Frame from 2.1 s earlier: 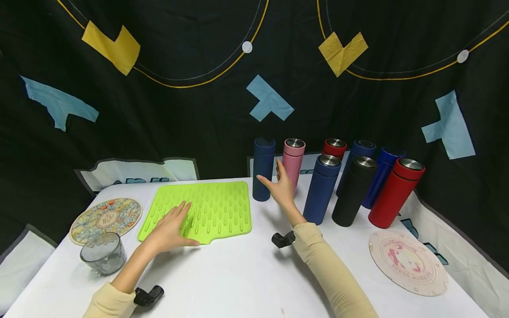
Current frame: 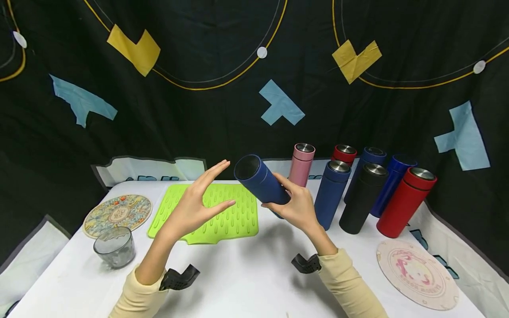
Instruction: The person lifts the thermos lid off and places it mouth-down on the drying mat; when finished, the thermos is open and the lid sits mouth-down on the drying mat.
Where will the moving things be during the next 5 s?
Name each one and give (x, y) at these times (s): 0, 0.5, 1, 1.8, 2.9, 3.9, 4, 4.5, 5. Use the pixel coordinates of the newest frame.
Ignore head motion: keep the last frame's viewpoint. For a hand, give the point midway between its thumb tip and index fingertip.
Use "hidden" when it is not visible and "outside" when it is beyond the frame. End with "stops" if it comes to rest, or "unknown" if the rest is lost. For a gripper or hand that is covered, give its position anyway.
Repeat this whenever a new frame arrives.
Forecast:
navy blue thermos body: (268, 188) (264, 203) (266, 205) (263, 206) (264, 201) stops
navy blue thermos lid: (250, 170) (232, 197) (228, 200) (224, 202) (226, 195) stops
left hand: (226, 184) (231, 199) (225, 202) (223, 203) (225, 196) stops
right hand: (261, 190) (254, 203) (256, 206) (253, 209) (256, 203) stops

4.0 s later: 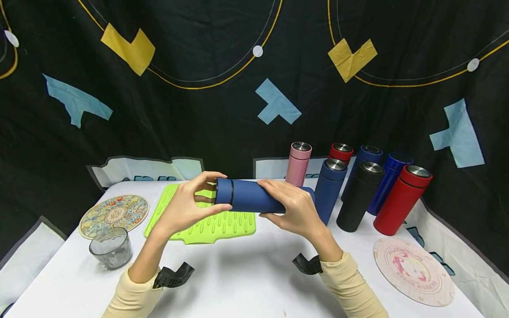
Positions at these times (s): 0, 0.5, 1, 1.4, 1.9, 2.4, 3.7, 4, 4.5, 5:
navy blue thermos body: (262, 197) (262, 200) (262, 197) (263, 200) (262, 196) (262, 200) (262, 195) (263, 198) (265, 188) (268, 182)
navy blue thermos lid: (224, 192) (223, 196) (225, 194) (225, 196) (225, 190) (226, 196) (227, 192) (226, 194) (212, 181) (196, 176)
left hand: (221, 192) (220, 196) (222, 194) (221, 197) (220, 190) (222, 195) (224, 191) (223, 194) (208, 181) (192, 175)
right hand: (253, 199) (254, 202) (255, 199) (255, 203) (254, 197) (254, 202) (256, 196) (255, 199) (262, 191) (263, 185)

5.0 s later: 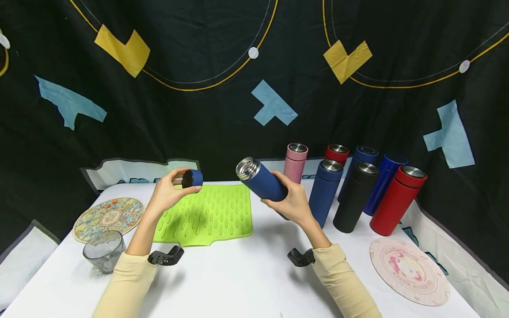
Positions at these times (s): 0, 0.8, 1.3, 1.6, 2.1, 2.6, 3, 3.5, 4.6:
navy blue thermos body: (265, 184) (258, 178) (255, 171) (255, 169) stops
navy blue thermos lid: (192, 178) (171, 193) (171, 195) stops
left hand: (188, 177) (167, 191) (167, 193) (166, 195) (165, 195) (167, 191) (177, 191) (180, 212) (181, 229)
right hand: (260, 187) (255, 174) (254, 167) (254, 165) (256, 165) (256, 166) (257, 168) (267, 174) (289, 171)

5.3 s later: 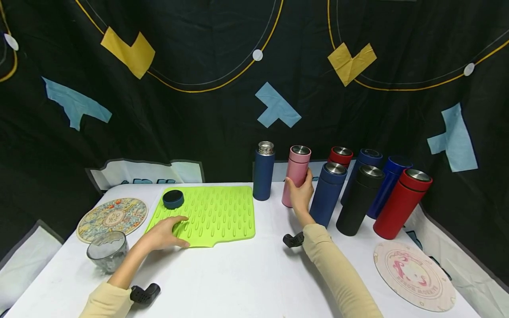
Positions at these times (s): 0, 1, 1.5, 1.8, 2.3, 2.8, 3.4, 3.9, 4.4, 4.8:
pink thermos body: (296, 178) (285, 191) (276, 193) (273, 200) (267, 210) (265, 214) (269, 209) (269, 211) (267, 215) (269, 209)
pink steel-topped thermos lid: (300, 153) (281, 163) (256, 180) (243, 195) (235, 206) (232, 207) (232, 201) (235, 204) (233, 210) (232, 202)
left hand: (184, 231) (214, 200) (235, 191) (237, 195) (235, 207) (232, 208) (231, 202) (235, 205) (234, 212) (232, 202)
right hand: (291, 172) (280, 183) (269, 193) (261, 199) (255, 209) stops

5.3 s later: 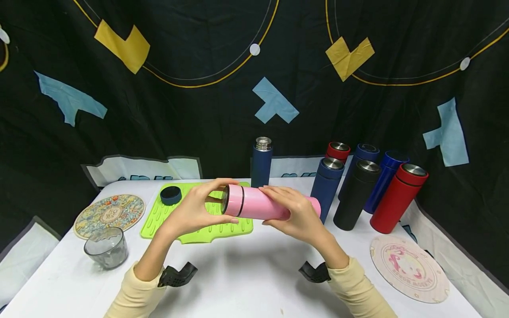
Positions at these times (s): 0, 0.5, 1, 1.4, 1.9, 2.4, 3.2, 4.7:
left hand: (232, 201) (231, 205) (231, 194) (234, 203) (230, 195) (232, 194) (229, 193) (224, 189)

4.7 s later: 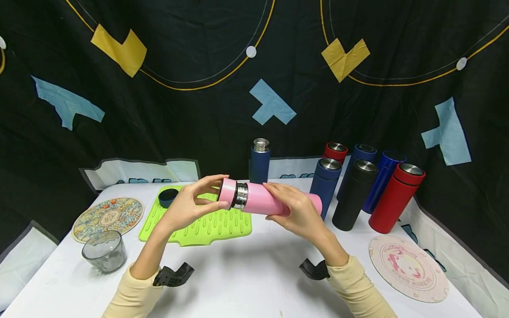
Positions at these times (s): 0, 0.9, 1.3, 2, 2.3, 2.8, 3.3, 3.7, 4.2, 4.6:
pink thermos body: (270, 201) (274, 196) (271, 191) (266, 187) (265, 185) stops
pink steel-topped thermos lid: (227, 193) (204, 184) (201, 185) (197, 188) (196, 191) (195, 193) stops
left hand: (221, 191) (200, 183) (196, 183) (193, 186) (192, 188) (192, 189) (193, 190) (192, 192) (191, 190) (193, 207)
right hand: (259, 202) (264, 192) (264, 184) (261, 179) (262, 177) (261, 176) (260, 175) (261, 176) (267, 181) (276, 188)

